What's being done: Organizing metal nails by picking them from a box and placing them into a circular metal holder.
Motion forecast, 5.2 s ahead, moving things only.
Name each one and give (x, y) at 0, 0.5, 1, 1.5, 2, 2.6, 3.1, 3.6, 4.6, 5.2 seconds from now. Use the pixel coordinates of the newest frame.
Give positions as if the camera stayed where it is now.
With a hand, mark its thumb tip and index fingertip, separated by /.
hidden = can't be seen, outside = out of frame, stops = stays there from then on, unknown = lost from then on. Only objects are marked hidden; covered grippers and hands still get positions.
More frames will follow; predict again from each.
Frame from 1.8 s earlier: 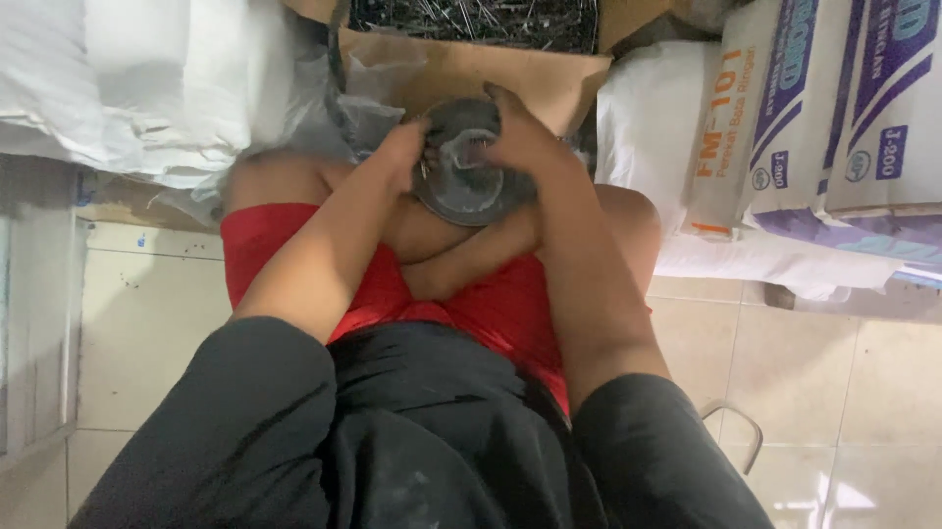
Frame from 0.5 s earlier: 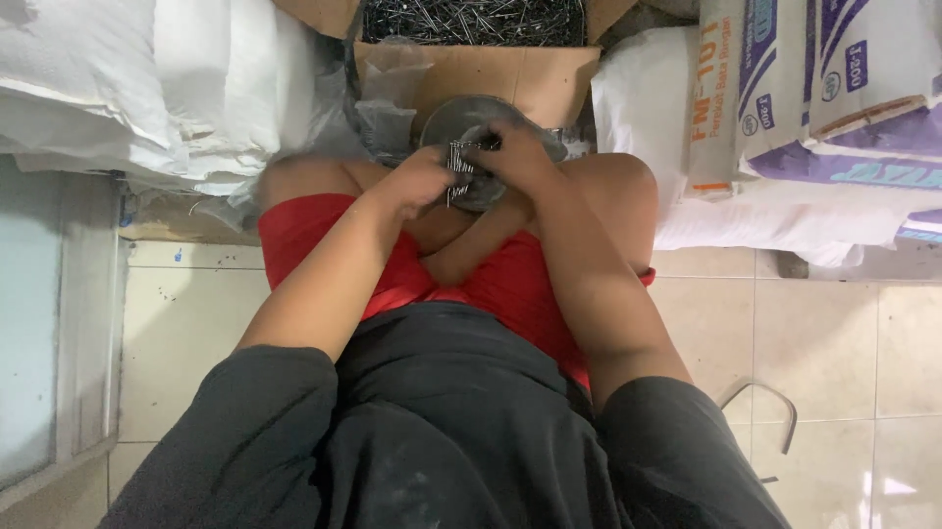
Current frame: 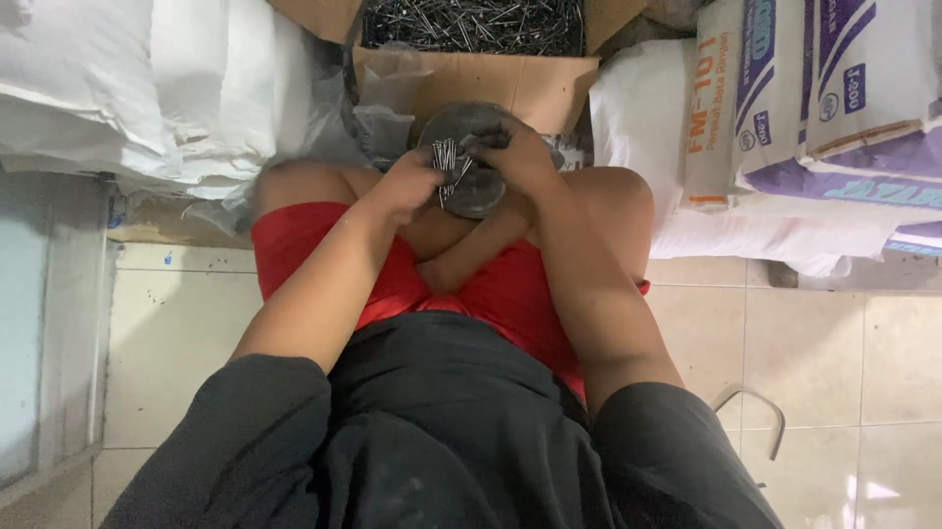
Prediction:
bunch of metal nails: (447, 162) (446, 153) (452, 155) (450, 165) (476, 167) (479, 166) (442, 128) (470, 134) (454, 141) (448, 145)
left hand: (455, 172)/(453, 167) (465, 159)/(453, 162) (470, 161)/(458, 165) (458, 160)/(462, 173) (494, 169)/(483, 187) (497, 181)/(491, 157) (447, 141)/(438, 135) (458, 133)/(455, 135) (453, 145)/(444, 153) (448, 149)/(443, 155)
right hand: (468, 146)/(479, 132) (508, 127)/(497, 122) (473, 141)/(482, 136) (507, 107)/(498, 126) (516, 114)/(520, 127) (515, 114)/(505, 118) (507, 113)/(503, 100) (491, 143)/(502, 130) (489, 143)/(499, 143) (493, 138)/(506, 131)

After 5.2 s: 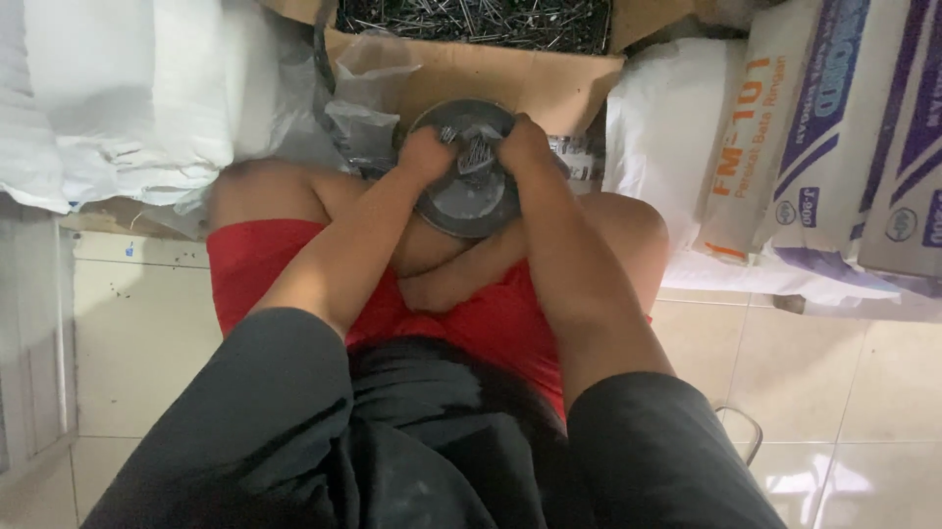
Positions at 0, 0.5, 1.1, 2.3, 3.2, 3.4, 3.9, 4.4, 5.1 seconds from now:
bunch of metal nails: (447, 135) (440, 175) (443, 195) (436, 173) (432, 163) (437, 166) (423, 166) (466, 159) (449, 116)
left hand: (447, 141)/(441, 147) (448, 146)/(459, 161) (463, 184)/(465, 179) (455, 177)/(448, 185) (462, 173)/(446, 158) (458, 175)/(453, 175) (424, 161)/(436, 169) (476, 184)/(459, 154) (453, 128)/(441, 111)
right hand: (498, 136)/(515, 125) (441, 215)/(438, 124) (434, 232)/(440, 154) (481, 134)/(483, 127) (494, 128)/(492, 120) (468, 130)/(472, 125) (526, 107)/(507, 111) (509, 108)/(499, 125) (515, 113)/(519, 98)

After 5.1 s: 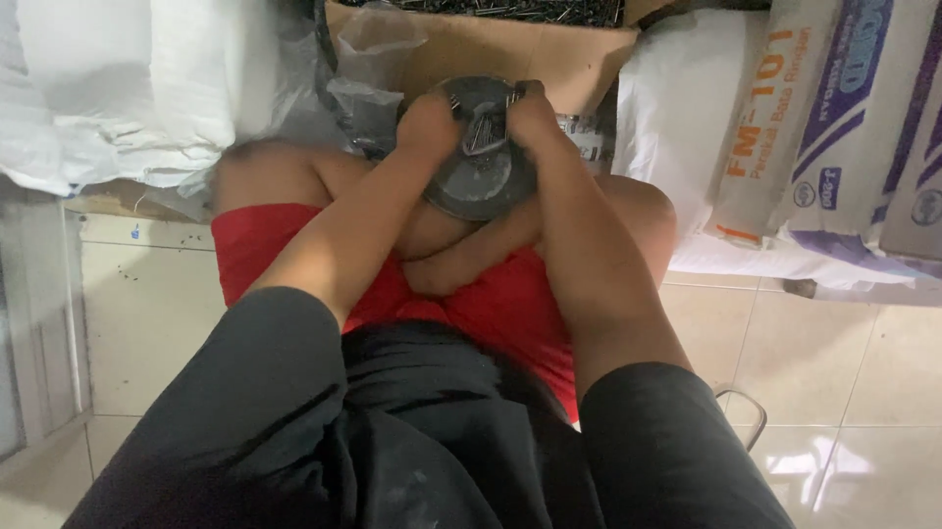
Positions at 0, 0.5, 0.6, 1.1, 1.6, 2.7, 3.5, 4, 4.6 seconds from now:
bunch of metal nails: (453, 106) (470, 105) (470, 101) (459, 101) (455, 112) (457, 139) (442, 163) stops
small clear plastic bag: (483, 132) (479, 127) (479, 126) (482, 125) (479, 130) (477, 131) (474, 153) (471, 174) (471, 174)
left hand: (458, 118)/(445, 101) (467, 111)/(458, 112) (473, 107)/(459, 107) (467, 109)/(455, 104) (456, 120)/(446, 127) (456, 146)/(448, 152) (435, 157)/(448, 158) (458, 171)/(443, 174) (450, 177)/(433, 178)
right hand: (520, 103)/(525, 88) (498, 116)/(515, 101) (495, 114)/(513, 101) (502, 125)/(515, 107) (503, 133)/(522, 128) (484, 137)/(501, 114) (436, 198)/(438, 119) (455, 164)/(483, 140) (448, 161)/(468, 141)

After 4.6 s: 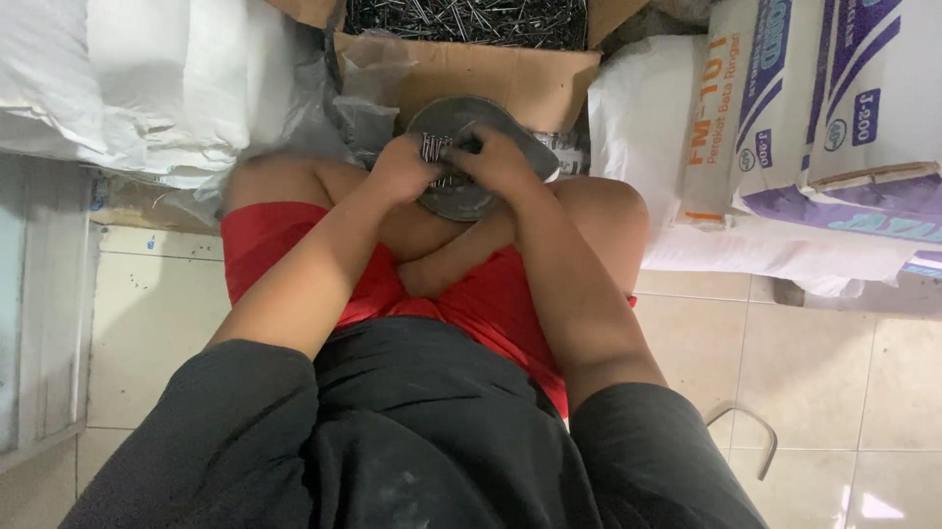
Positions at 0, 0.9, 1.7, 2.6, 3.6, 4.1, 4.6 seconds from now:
bunch of metal nails: (436, 156) (429, 147) (434, 144) (465, 135) (460, 123) (445, 136) (452, 144)
left hand: (447, 167)/(433, 170) (452, 153)/(442, 149) (451, 147)/(450, 143) (481, 154)/(468, 119) (464, 123)/(455, 126) (449, 139)/(441, 144) (450, 151)/(444, 153)
right hand: (445, 149)/(463, 139) (454, 131)/(459, 132) (478, 115)/(480, 111) (515, 91)/(494, 92) (477, 141)/(498, 128) (493, 161)/(499, 162) (488, 170)/(495, 171)

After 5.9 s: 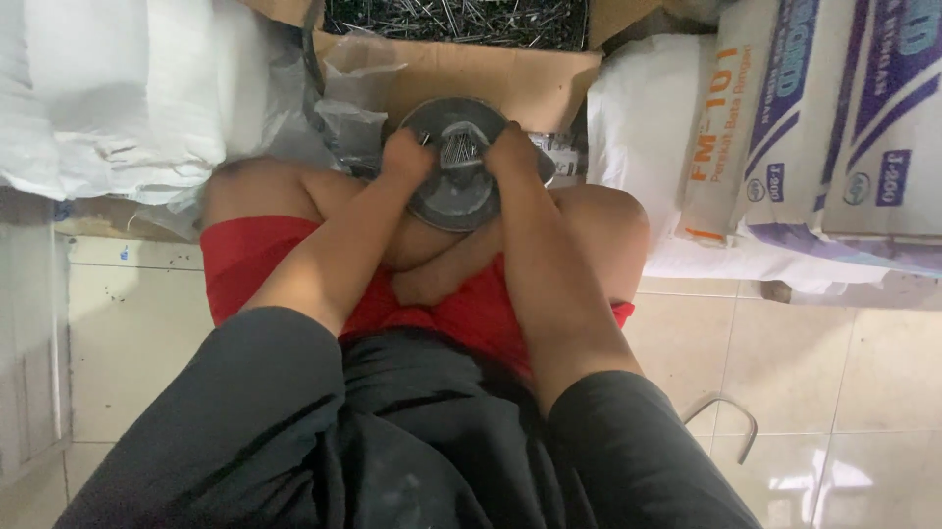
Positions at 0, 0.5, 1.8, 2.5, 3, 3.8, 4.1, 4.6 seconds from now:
bunch of metal nails: (427, 141) (424, 178) (418, 176) (420, 177) (410, 165) (454, 122) (455, 125) (453, 113)
left hand: (429, 144)/(420, 146) (422, 130)/(433, 144) (444, 184)/(431, 185) (439, 180)/(427, 195) (415, 163)/(425, 172) (447, 127)/(439, 126) (455, 133)/(439, 128) (456, 123)/(442, 119)
right hand: (494, 146)/(508, 139) (422, 224)/(434, 142) (431, 165)/(445, 152) (452, 147)/(461, 134) (498, 116)/(482, 119) (484, 128)/(498, 102) (481, 136)/(499, 109) (471, 140)/(481, 123)

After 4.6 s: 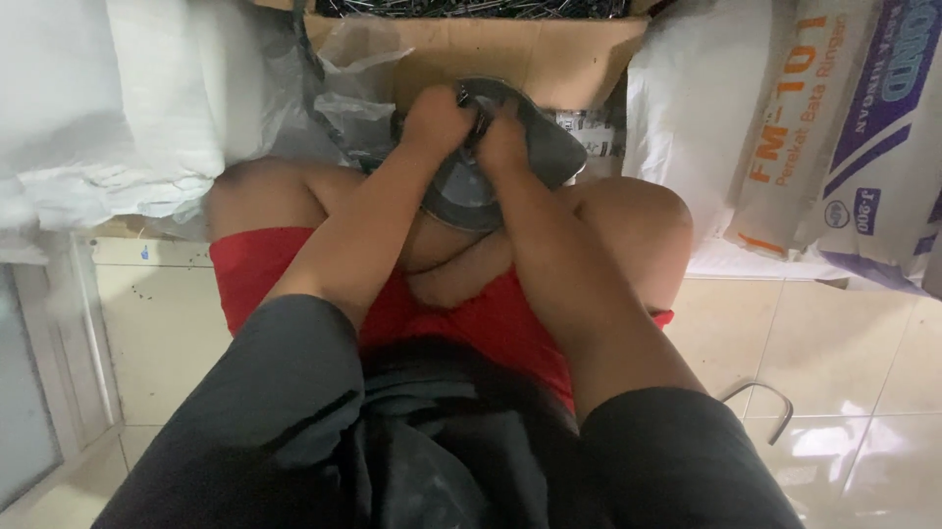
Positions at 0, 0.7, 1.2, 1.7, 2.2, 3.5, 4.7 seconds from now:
bunch of metal nails: (464, 98) (453, 129) (449, 174) (446, 164) (443, 131) (442, 133) (462, 122)
small clear plastic bag: (475, 135) (477, 123) (477, 172) stops
left hand: (468, 109)/(453, 105) (455, 132)/(440, 142) (445, 159)/(442, 167) (433, 162)/(444, 168) (437, 149)/(446, 133) (446, 153)/(452, 132) (455, 130)/(444, 128)
right hand: (485, 125)/(495, 105) (497, 116)/(518, 109) (446, 206)/(460, 131) (441, 203)/(441, 132) (463, 135)/(467, 107) (505, 91)/(498, 81) (507, 109)/(511, 80)

